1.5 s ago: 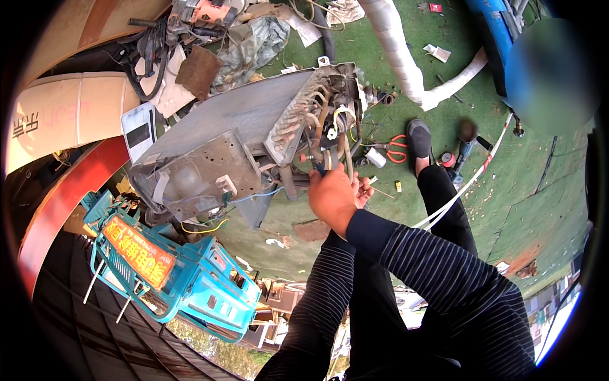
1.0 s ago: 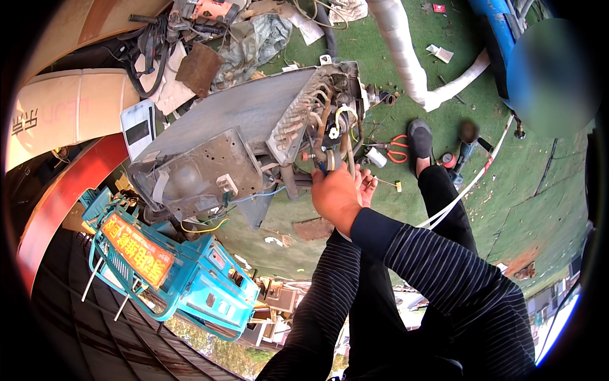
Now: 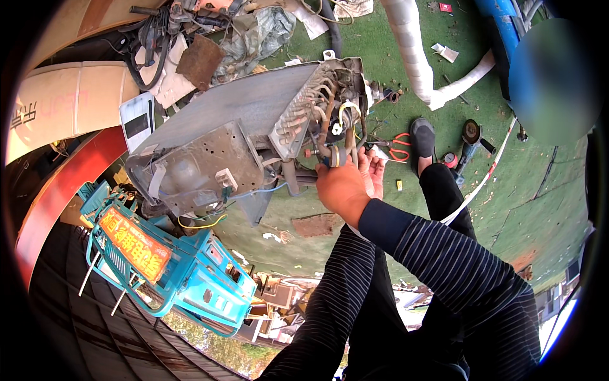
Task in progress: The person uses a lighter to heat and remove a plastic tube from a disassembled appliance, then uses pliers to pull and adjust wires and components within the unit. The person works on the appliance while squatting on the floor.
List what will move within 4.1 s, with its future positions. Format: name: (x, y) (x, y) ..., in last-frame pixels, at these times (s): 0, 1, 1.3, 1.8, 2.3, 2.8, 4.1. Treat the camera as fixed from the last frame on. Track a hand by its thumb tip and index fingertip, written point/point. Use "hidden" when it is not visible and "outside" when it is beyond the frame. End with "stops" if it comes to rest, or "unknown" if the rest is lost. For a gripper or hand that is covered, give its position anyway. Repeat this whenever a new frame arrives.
gas brazing torch with blue handle: (319, 157) (326, 163) (318, 161) (316, 157) (336, 176) (362, 204) (339, 197)
thin copper brazing rod: (383, 160) hidden hidden hidden (381, 165) (360, 241) (285, 255)
left hand: (359, 154)/(361, 149) (354, 157)/(359, 156) (355, 155)/(357, 155) (355, 155)/(358, 154) (363, 164)/(366, 156) (364, 244)/(367, 239) (282, 250)/(279, 245)
right hand: (317, 172)/(333, 165) (322, 176)/(340, 176) (313, 177)/(331, 171) (314, 178)/(318, 179) (336, 188)/(357, 173) (361, 226)/(371, 218) (344, 212)/(349, 201)

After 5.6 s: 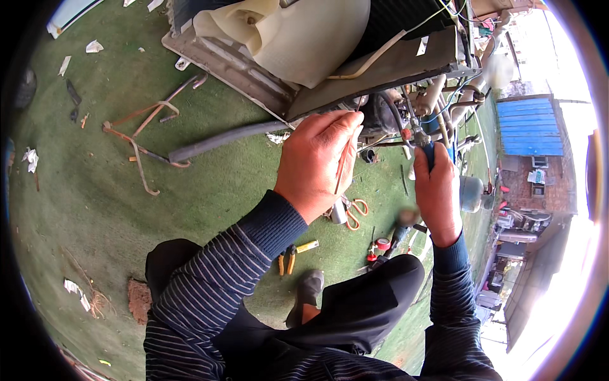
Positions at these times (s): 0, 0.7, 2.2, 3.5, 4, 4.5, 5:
gas brazing torch with blue handle: (420, 136) (420, 134) (420, 137) (418, 203) (405, 225) (473, 237) (517, 212)
thin copper brazing rod: (348, 148) (346, 129) (347, 115) (326, 139) (309, 129) (286, 203) (289, 372)
left hand: (354, 130)/(358, 115) (354, 116)/(357, 104) (358, 109)/(357, 100) (333, 126)/(341, 115) (316, 122)/(327, 115) (286, 204)/(295, 187) outside/(284, 364)
right hand: (420, 151)/(428, 160) (422, 149)/(431, 159) (422, 155)/(430, 163) (420, 220)/(426, 209) (407, 243)/(413, 232) (476, 256)/(480, 241) (522, 224)/(518, 218)

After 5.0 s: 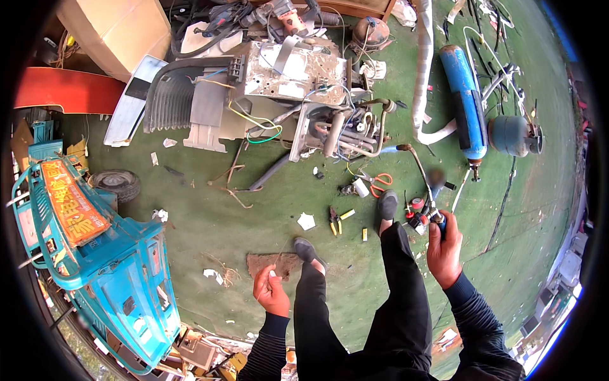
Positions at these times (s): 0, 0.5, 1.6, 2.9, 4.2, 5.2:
gas brazing torch with blue handle: (433, 210) (465, 180) (396, 168) (354, 138) (353, 134) (370, 143)
thin copper brazing rod: (273, 270) hidden (310, 232) (310, 164) (299, 171) (304, 179)
left hand: (271, 274)/(272, 267) (330, 263)/(330, 256) (314, 232)/(308, 227) (312, 161)/(311, 154) (299, 164)/(298, 158) (307, 172)/(304, 165)
right hand: (435, 222)/(438, 215) (467, 191)/(463, 186) (414, 187)/(412, 178) (360, 146)/(364, 157) (356, 138)/(357, 149) (380, 151)/(380, 155)

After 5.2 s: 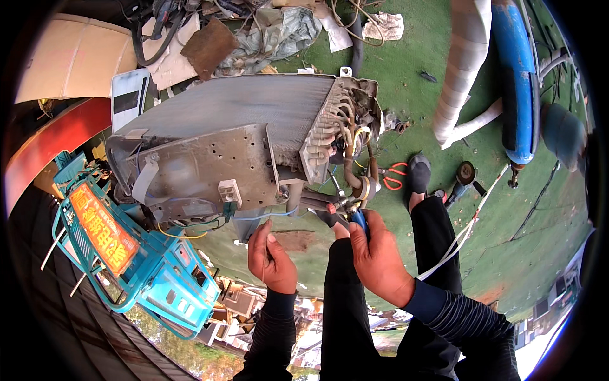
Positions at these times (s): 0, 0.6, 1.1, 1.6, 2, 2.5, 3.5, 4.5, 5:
gas brazing torch with blue handle: (346, 204) (344, 195) (329, 189) (320, 184) (319, 182) (321, 186) (412, 292) (321, 207) (324, 192)
thin copper brazing rod: (265, 248) (264, 225) (267, 215) (266, 215) (264, 216) (266, 228) (265, 289) (284, 240) (291, 226)
left hand: (269, 237)/(267, 225) (266, 225)/(266, 214) (272, 213)/(271, 204) (270, 212)/(269, 203) (270, 212)/(268, 203) (268, 222)/(266, 211) (267, 288)/(265, 282) (298, 255)/(291, 240) (301, 239)/(295, 231)
right hand: (353, 226)/(359, 221) (349, 213)/(359, 213) (332, 206)/(338, 208) (321, 202)/(335, 207) (320, 198)/(331, 208) (323, 205)/(337, 209) (405, 305)/(414, 293) (324, 217)/(327, 217) (323, 200)/(325, 202)

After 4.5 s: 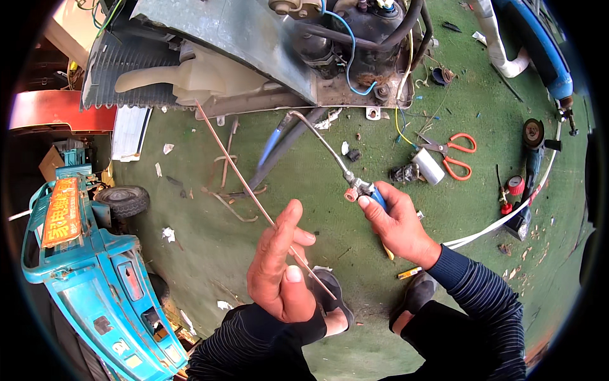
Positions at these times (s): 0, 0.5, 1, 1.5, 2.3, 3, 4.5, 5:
gas brazing torch with blue handle: (354, 182) (357, 144) (367, 106) (351, 102) (344, 101) (347, 103) (366, 209) (360, 207)
thin copper brazing rod: (261, 207) (285, 167) (320, 135) (321, 126) (314, 120) (315, 117) (340, 236) (348, 226)
left hand: (296, 265)/(280, 212) (308, 226)/(295, 186) (325, 165)/(315, 126) (324, 146)/(316, 114) (318, 141)/(313, 110) (317, 134)/(313, 105) (338, 238)/(342, 228) (355, 234)/(352, 230)
right hand: (360, 202)/(365, 210) (358, 164)/(361, 175) (353, 121)/(351, 133) (341, 121)/(342, 130) (336, 122)/(336, 129) (339, 122)/(339, 131) (370, 236)/(377, 228) (365, 238)/(377, 224)

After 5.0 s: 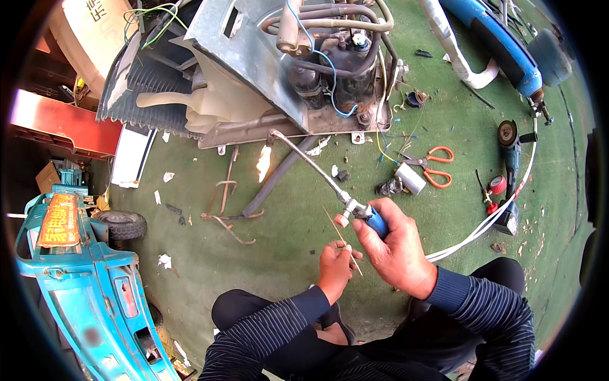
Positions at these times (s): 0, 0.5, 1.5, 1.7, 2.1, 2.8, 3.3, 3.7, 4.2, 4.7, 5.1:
gas brazing torch with blue handle: (348, 202) (370, 196) (368, 194) (364, 193) (358, 194) (368, 189) (545, 117) hidden (540, 220) (522, 191) (544, 184)
thin copper brazing rod: (343, 240) (317, 234) (316, 222) stops
left hand: (349, 247)/(347, 244) (326, 224)/(325, 225) (355, 222)/(336, 200) (351, 213)/(338, 198) (348, 213)/(339, 204) (359, 212)/(350, 197) (420, 242)/(423, 232) (411, 243)/(410, 237) (394, 244)/(395, 236) (361, 283)/(358, 262) (318, 324)/(316, 293)
right hand: (355, 227)/(365, 216) (357, 226)/(368, 210) (363, 218)/(372, 209) (362, 216)/(372, 211) (360, 215)/(371, 214) (370, 214)/(381, 209) (536, 143)/(534, 139) unknown

